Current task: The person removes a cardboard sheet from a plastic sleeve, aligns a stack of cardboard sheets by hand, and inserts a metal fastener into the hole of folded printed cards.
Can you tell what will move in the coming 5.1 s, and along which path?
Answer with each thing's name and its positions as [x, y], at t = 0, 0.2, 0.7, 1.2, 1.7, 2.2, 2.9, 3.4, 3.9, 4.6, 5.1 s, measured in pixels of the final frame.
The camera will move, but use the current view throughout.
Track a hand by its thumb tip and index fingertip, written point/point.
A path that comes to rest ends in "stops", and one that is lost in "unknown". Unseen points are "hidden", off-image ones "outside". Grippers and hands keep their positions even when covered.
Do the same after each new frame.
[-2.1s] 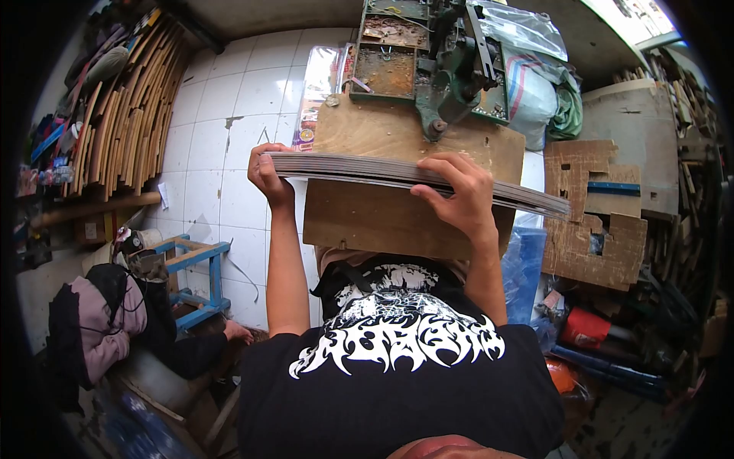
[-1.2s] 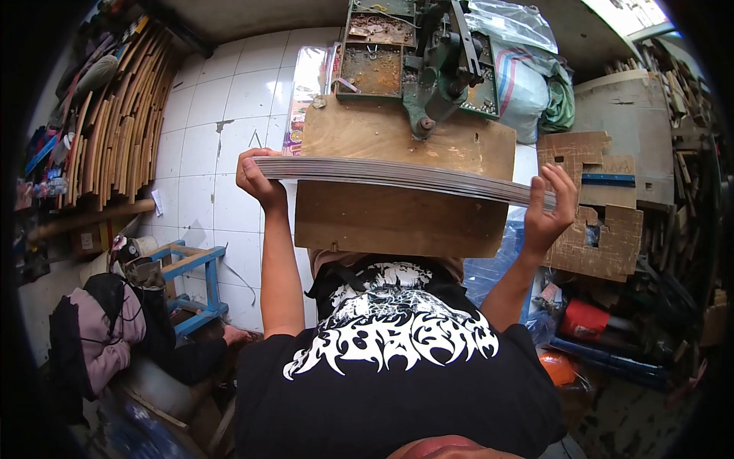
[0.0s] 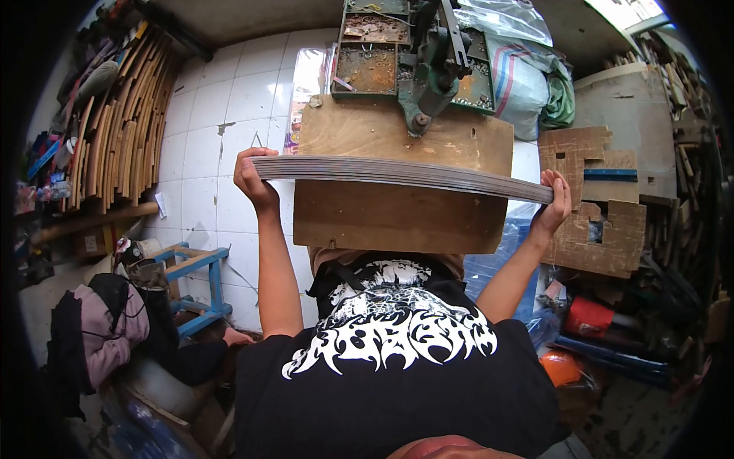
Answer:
stack of long printed sauce display cards: [403, 173] [404, 174] [406, 178] [408, 175] [410, 171] [410, 167] [393, 166] [395, 166] [406, 169] [420, 171] [413, 168]
left hand: [243, 161]/[263, 153] [244, 160]/[260, 148] [247, 158]/[264, 141] [247, 154]/[266, 136] [250, 151]/[271, 133] [250, 147]/[274, 150] stops
right hand: [560, 180]/[555, 170] [560, 181]/[554, 171] [561, 185]/[561, 170] [569, 184]/[556, 166] [573, 184]/[553, 163] [566, 176]/[546, 176] [563, 174]/[549, 176] [564, 176]/[549, 177] [565, 178]/[550, 180] [573, 186]/[550, 181] [574, 189]/[551, 181]

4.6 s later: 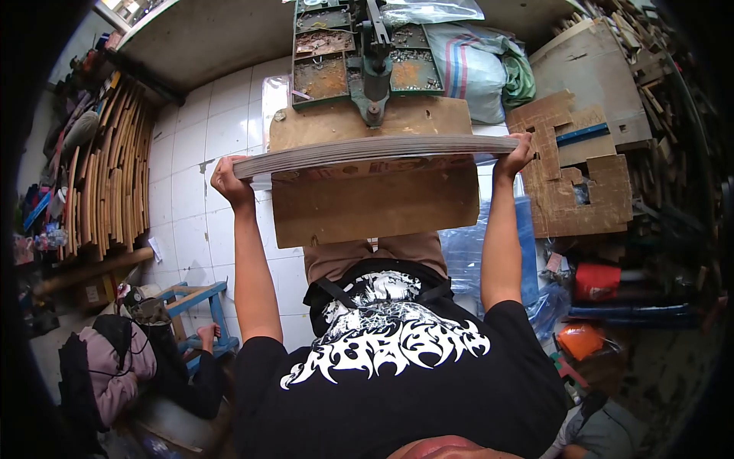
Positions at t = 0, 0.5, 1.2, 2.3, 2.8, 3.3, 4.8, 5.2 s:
stack of long printed sauce display cards: [376, 149] [375, 160] [374, 155] [371, 225] [371, 223] [371, 225] [372, 224] [364, 218]
left hand: [225, 160]/[243, 160] [225, 159]/[243, 159] [225, 159]/[236, 161] [233, 179]/[247, 210] [241, 179]/[254, 208] [244, 179]/[256, 204] [237, 183]/[249, 197] [243, 183]/[249, 197]
right hand: [532, 136]/[509, 138] [534, 139]/[510, 138] [536, 138]/[513, 138] [493, 153]/[492, 177] [486, 154]/[490, 178] [486, 159]/[483, 183] [488, 161]/[490, 174] [474, 132]/[473, 131]

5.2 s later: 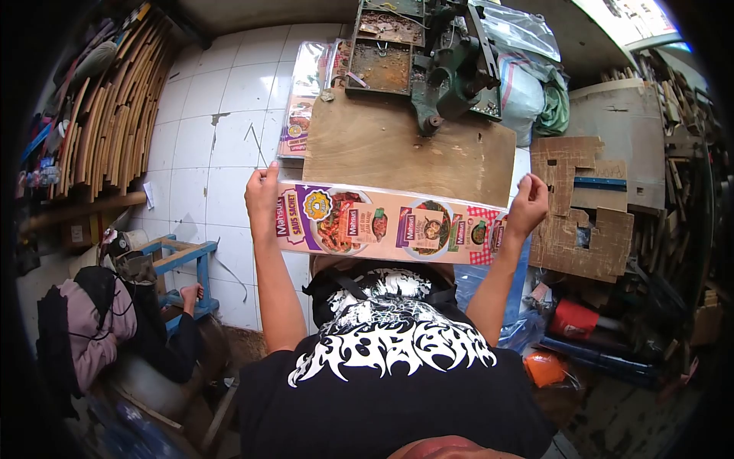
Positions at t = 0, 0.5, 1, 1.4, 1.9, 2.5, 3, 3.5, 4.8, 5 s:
long printed Mahsuri card in plastic sleeve: [391, 225] [389, 222] [389, 222] [389, 222] [389, 222] [397, 228] [398, 224] [400, 226] [449, 227] [457, 225]
small metal fastener: hidden hidden hidden [358, 50] [414, 153] [532, 232] [530, 231] [540, 232] [538, 212] [478, 192]
left hand: [273, 164]/[275, 178] [275, 165]/[272, 178] [274, 166]/[272, 179] [274, 166]/[272, 178] [256, 169]/[257, 173] [261, 211]/[253, 205] [262, 210]/[253, 204] [262, 209]/[254, 202] [355, 168]/[358, 171] [366, 165]/[373, 163]
right hand: [526, 178]/[525, 176] [359, 75]/[358, 67] [365, 62]/[374, 52] [356, 57]/[363, 50] [420, 167]/[416, 154] [533, 233]/[535, 230] [530, 232]/[533, 228] [542, 234]/[544, 231] [542, 218]/[547, 213] [482, 196]/[486, 188]

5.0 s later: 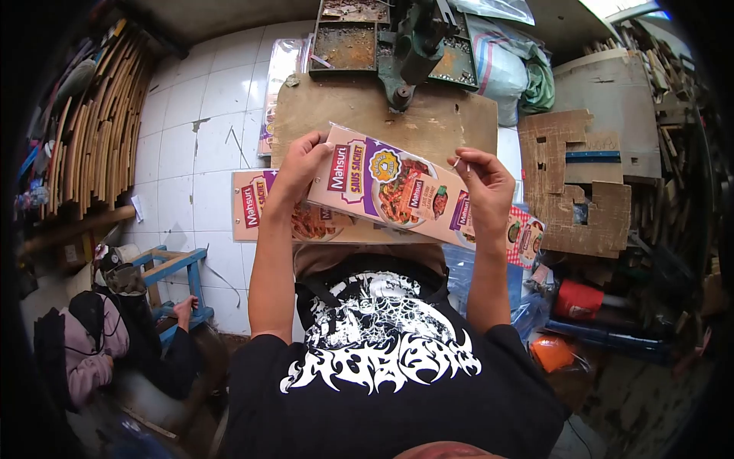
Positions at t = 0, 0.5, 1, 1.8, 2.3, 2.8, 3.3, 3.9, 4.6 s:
long printed Mahsuri card in plastic sleeve: [439, 201] [427, 200] [425, 196] [414, 197] [410, 194] [415, 197] [413, 198] stops
small metal fastener: [455, 158] [386, 147] [366, 143] [337, 143] stops
left hand: [331, 143]/[339, 141] [331, 143]/[338, 138] [329, 153]/[336, 139] [329, 159]/[337, 140] [329, 159]/[335, 144] [328, 159]/[334, 144] [330, 159]/[337, 144] [327, 159]/[332, 146] [327, 154]/[328, 151]
right hand: [460, 161]/[463, 152] [390, 153]/[390, 141] [369, 150]/[368, 138] [346, 151]/[345, 141] [344, 151]/[336, 142] [351, 156]/[341, 144] [349, 155]/[341, 145] [353, 167]/[334, 144] [348, 151]/[338, 140]

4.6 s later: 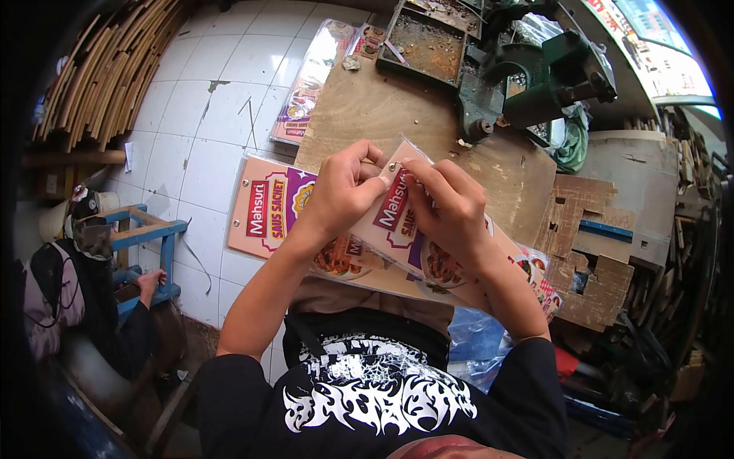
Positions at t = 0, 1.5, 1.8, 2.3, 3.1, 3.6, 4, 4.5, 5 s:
long printed Mahsuri card in plastic sleeve: [469, 258] [480, 267] [490, 262] [474, 253] [469, 234] [450, 234] [446, 239] [449, 249] [456, 252]
small metal fastener: [398, 165] [456, 163] [473, 151] [429, 175] [390, 189] stops
left hand: [385, 177]/[385, 172] [387, 179]/[397, 167] [392, 193]/[395, 166] [387, 199]/[388, 180] [379, 195]/[388, 181] [378, 192]/[385, 177] [375, 195]/[386, 180] [376, 200]/[387, 181] [378, 202]/[385, 193]
right hand: [416, 183]/[411, 166] [451, 172]/[453, 156] [466, 161]/[469, 146] [438, 186]/[438, 169] [400, 199]/[399, 182] [398, 208]/[392, 184] [395, 212]/[388, 185] [399, 205]/[389, 185] [402, 205]/[395, 189]

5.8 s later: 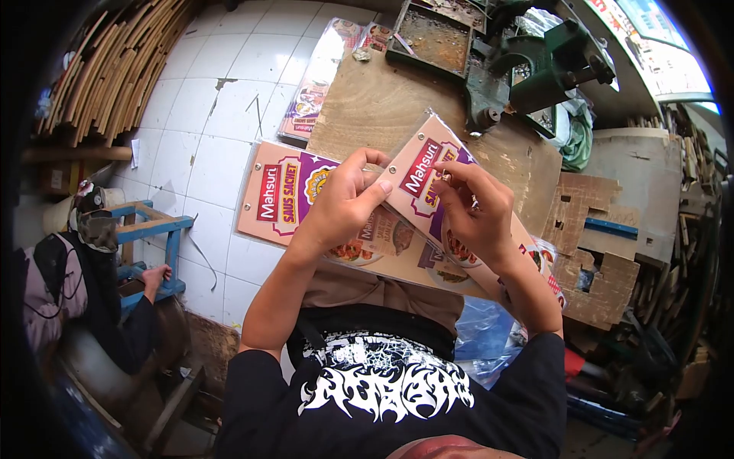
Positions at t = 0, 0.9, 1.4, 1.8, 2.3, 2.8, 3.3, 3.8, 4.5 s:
long printed Mahsuri card in plastic sleeve: [484, 235] [491, 237] [492, 248] [491, 246] [486, 238] [484, 232] [487, 236] [502, 242] [495, 252]
small metal fastener: [439, 174] [447, 153] [455, 139] [448, 130] [430, 138] [423, 139] [423, 138] hidden hidden
left hand: [388, 183]/[391, 166] [384, 173]/[399, 173] [413, 135]/[408, 138] [409, 142]/[410, 139] [406, 135]/[412, 139] [415, 131]/[414, 132] [414, 137]/[415, 134] [420, 137]/[415, 143] [421, 132]/[418, 138]
right hand: [438, 186]/[438, 168] [440, 164]/[449, 152] [459, 147]/[456, 139] [458, 140]/[458, 131] [438, 145]/[442, 134] [433, 149]/[436, 136] [429, 152]/[432, 137] [441, 158]/[442, 143] [448, 161]/[443, 149]

